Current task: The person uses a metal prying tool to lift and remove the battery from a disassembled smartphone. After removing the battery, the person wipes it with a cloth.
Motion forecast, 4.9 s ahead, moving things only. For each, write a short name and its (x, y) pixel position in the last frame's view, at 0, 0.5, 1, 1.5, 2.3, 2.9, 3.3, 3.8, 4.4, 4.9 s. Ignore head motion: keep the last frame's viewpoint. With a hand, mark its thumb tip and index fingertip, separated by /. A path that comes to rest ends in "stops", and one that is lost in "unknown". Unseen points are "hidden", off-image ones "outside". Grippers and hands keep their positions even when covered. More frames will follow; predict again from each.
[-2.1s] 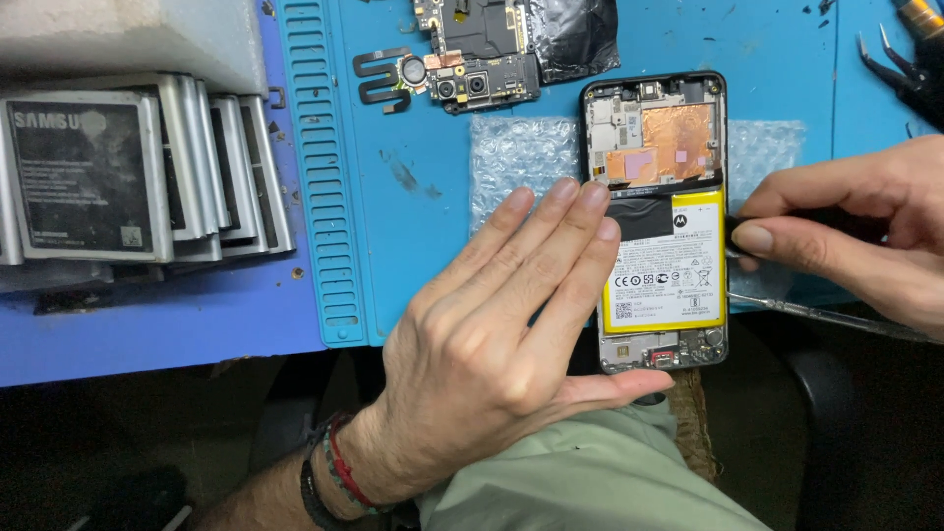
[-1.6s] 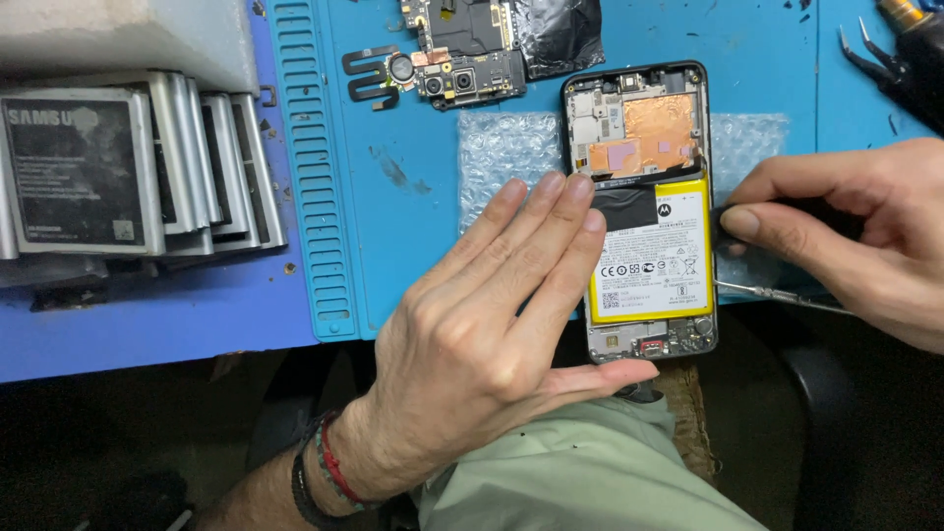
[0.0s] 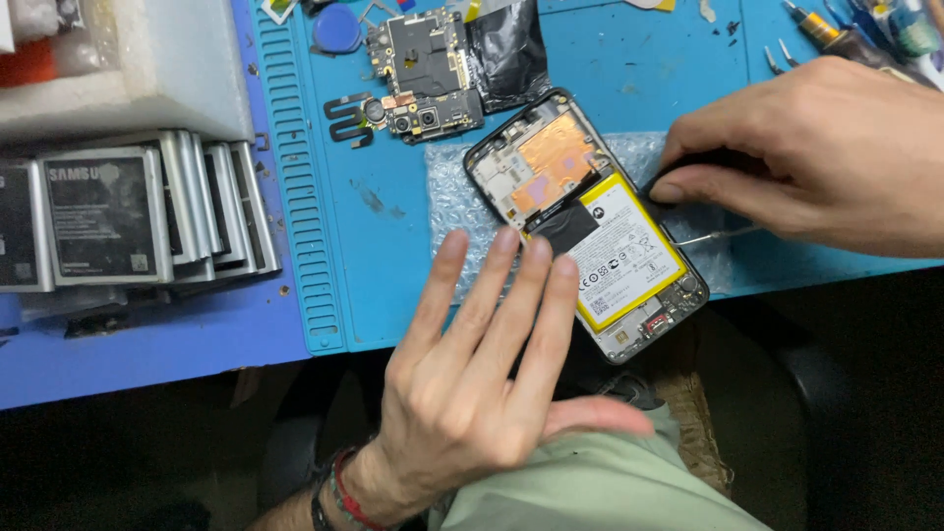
disassembled smartphone body: (586, 224) (599, 239) (594, 224) (615, 226) (598, 232) (589, 232) (585, 232) (583, 229) (592, 237) (594, 232)
yellow-edged phone battery: (609, 252) (641, 245) (634, 226) (657, 226) (666, 246) (668, 245) (674, 243) (668, 240) (678, 272) (678, 272)
thin dark plastic strip: (664, 180) (602, 137) (590, 106) (590, 106) (607, 77) hidden hidden hidden hidden hidden
left hand: (659, 435)/(568, 271) (664, 288)/(636, 317) (592, 313)/(574, 163) (614, 295)/(596, 190) (603, 289)/(635, 166) (629, 275)/(645, 168) (632, 272)/(647, 161) (641, 292)/(639, 158) (579, 256)/(659, 155) (582, 246)/(661, 164)
right hand: (668, 191)/(664, 193) (585, 168)/(635, 141) (724, 200)/(731, 148) (667, 298)/(701, 154) (646, 285)/(696, 162) (638, 283)/(706, 166) (631, 283)/(734, 174) (634, 287)/(731, 174) (648, 98)/(589, 67) (783, 47)/outside

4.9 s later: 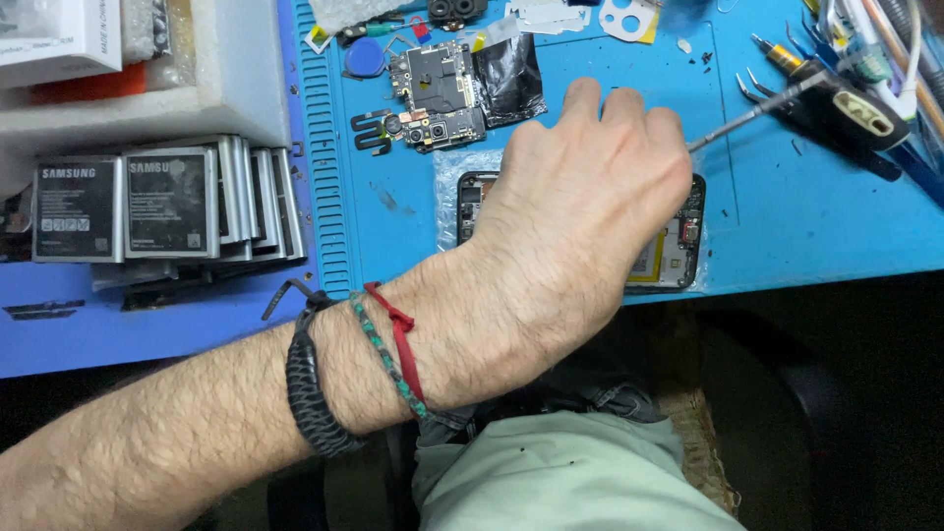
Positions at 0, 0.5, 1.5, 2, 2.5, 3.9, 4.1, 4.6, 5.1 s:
metal prying tool: (755, 112) (755, 112) (720, 81) (669, 94) (637, 100) (690, 93) (652, 88) (658, 85) (805, 44)
thin dark plastic strip: hidden (900, 179) (851, 188) stops
left hand: (572, 245)/(639, 170) (576, 259)/(634, 179) (566, 244)/(641, 179) (613, 307)/(615, 140) (605, 297)/(589, 177) (608, 304)/(596, 200) (613, 302)/(608, 194) (581, 294)/(603, 206) (603, 310)/(606, 205)
right hand: (767, 74)/(755, 27) (837, 146)/(862, 51) (784, 75)/(732, 42) (672, 67)/(681, 77) (658, 75)/(668, 79) (696, 95)/(701, 85) (653, 111)/(668, 104) (677, 114)/(697, 123) (794, 101)/(755, 71)

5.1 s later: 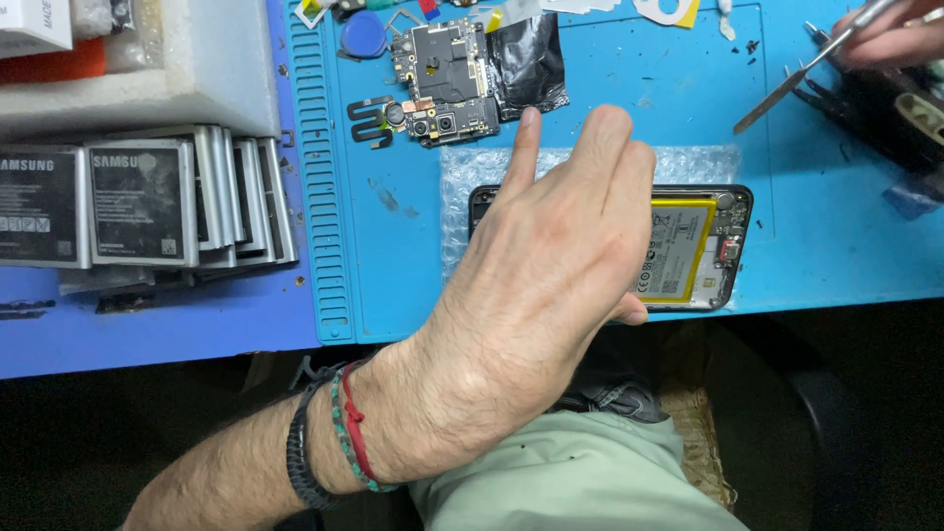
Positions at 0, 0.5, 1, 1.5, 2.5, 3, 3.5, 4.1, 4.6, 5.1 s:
metal prying tool: (855, 27) (754, 74) (735, 85) (766, 85) (788, 88) (775, 92) (742, 85) (773, 82) (807, 97) (794, 100)
left hand: (618, 320)/(632, 210) (610, 310)/(627, 213) (592, 293)/(631, 207) (611, 306)/(631, 205) (587, 293)/(634, 210) (593, 271)/(638, 217) (610, 295)/(642, 197) (616, 305)/(646, 203) stops
right hand: (827, 89)/(787, 53) (743, 49)/(743, 51) (693, 117)/(715, 110) (731, 91)/(756, 76) (737, 113)/(769, 104) (724, 120)/(752, 108) (687, 121)/(715, 106) (721, 110)/(757, 95) (754, 119)/(784, 101) (743, 125)/(773, 99)

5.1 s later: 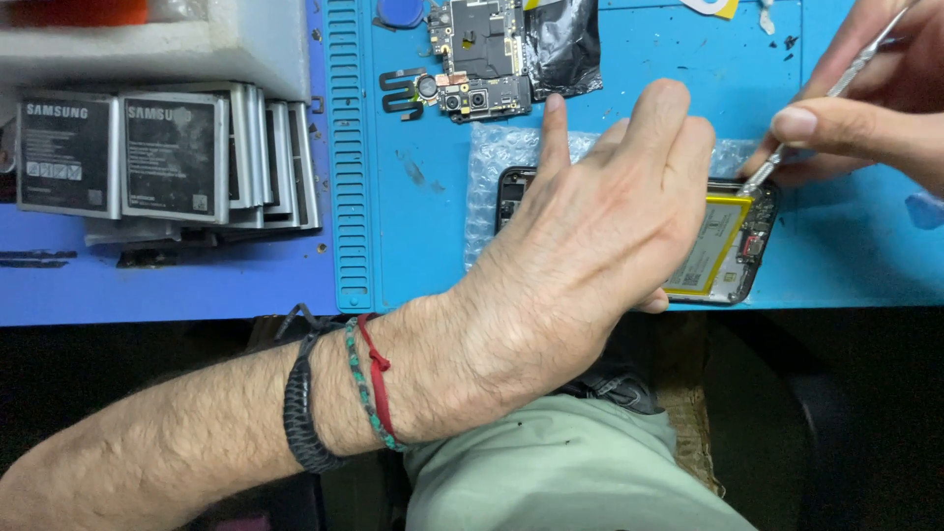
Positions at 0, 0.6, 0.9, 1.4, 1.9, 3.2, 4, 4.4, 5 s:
disassembled smartphone body: (634, 236) (639, 238) (640, 238) (634, 235) (636, 236) (642, 236) (637, 249) (639, 244) (643, 203)
yellow-edged phone battery: (705, 245) (705, 245) (705, 245) (705, 245) (705, 245) (716, 246) (734, 282) (725, 276) (713, 303)
metal prying tool: (829, 97) (842, 94) (792, 66) (849, 71) (796, 99) (861, 105) (847, 99) (923, 225) (882, 153)
left hand: (634, 289)/(674, 185) (633, 269)/(682, 193) (633, 198)/(686, 187) (632, 285)/(682, 190) (631, 201)/(675, 187) (630, 283)/(685, 176) (710, 222)/(730, 184) (660, 319)/(692, 223) (649, 237)/(631, 286)
right hand: (775, 119)/(807, 95) (784, 124)/(814, 94) (722, 118)/(751, 99) (787, 88)/(815, 68) (742, 134)/(769, 109) (792, 130)/(766, 157) (781, 143)/(803, 114) (936, 89)/(902, 73) (770, 378)/(792, 250)

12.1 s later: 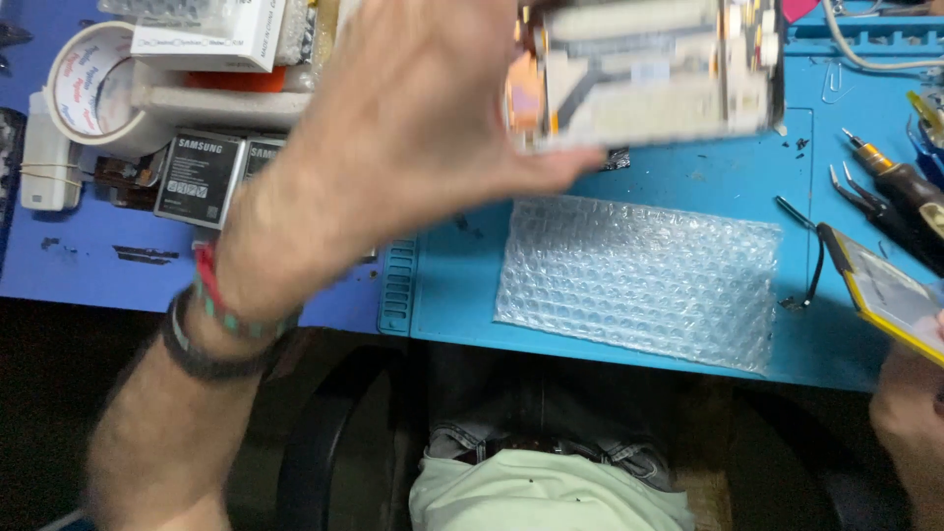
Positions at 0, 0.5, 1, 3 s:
yellow-edged phone battery: (889, 295) (878, 297) (702, 301) (648, 299)
right hand: outside/(912, 305) (897, 316)/(930, 319) (759, 332)/(745, 327) outside

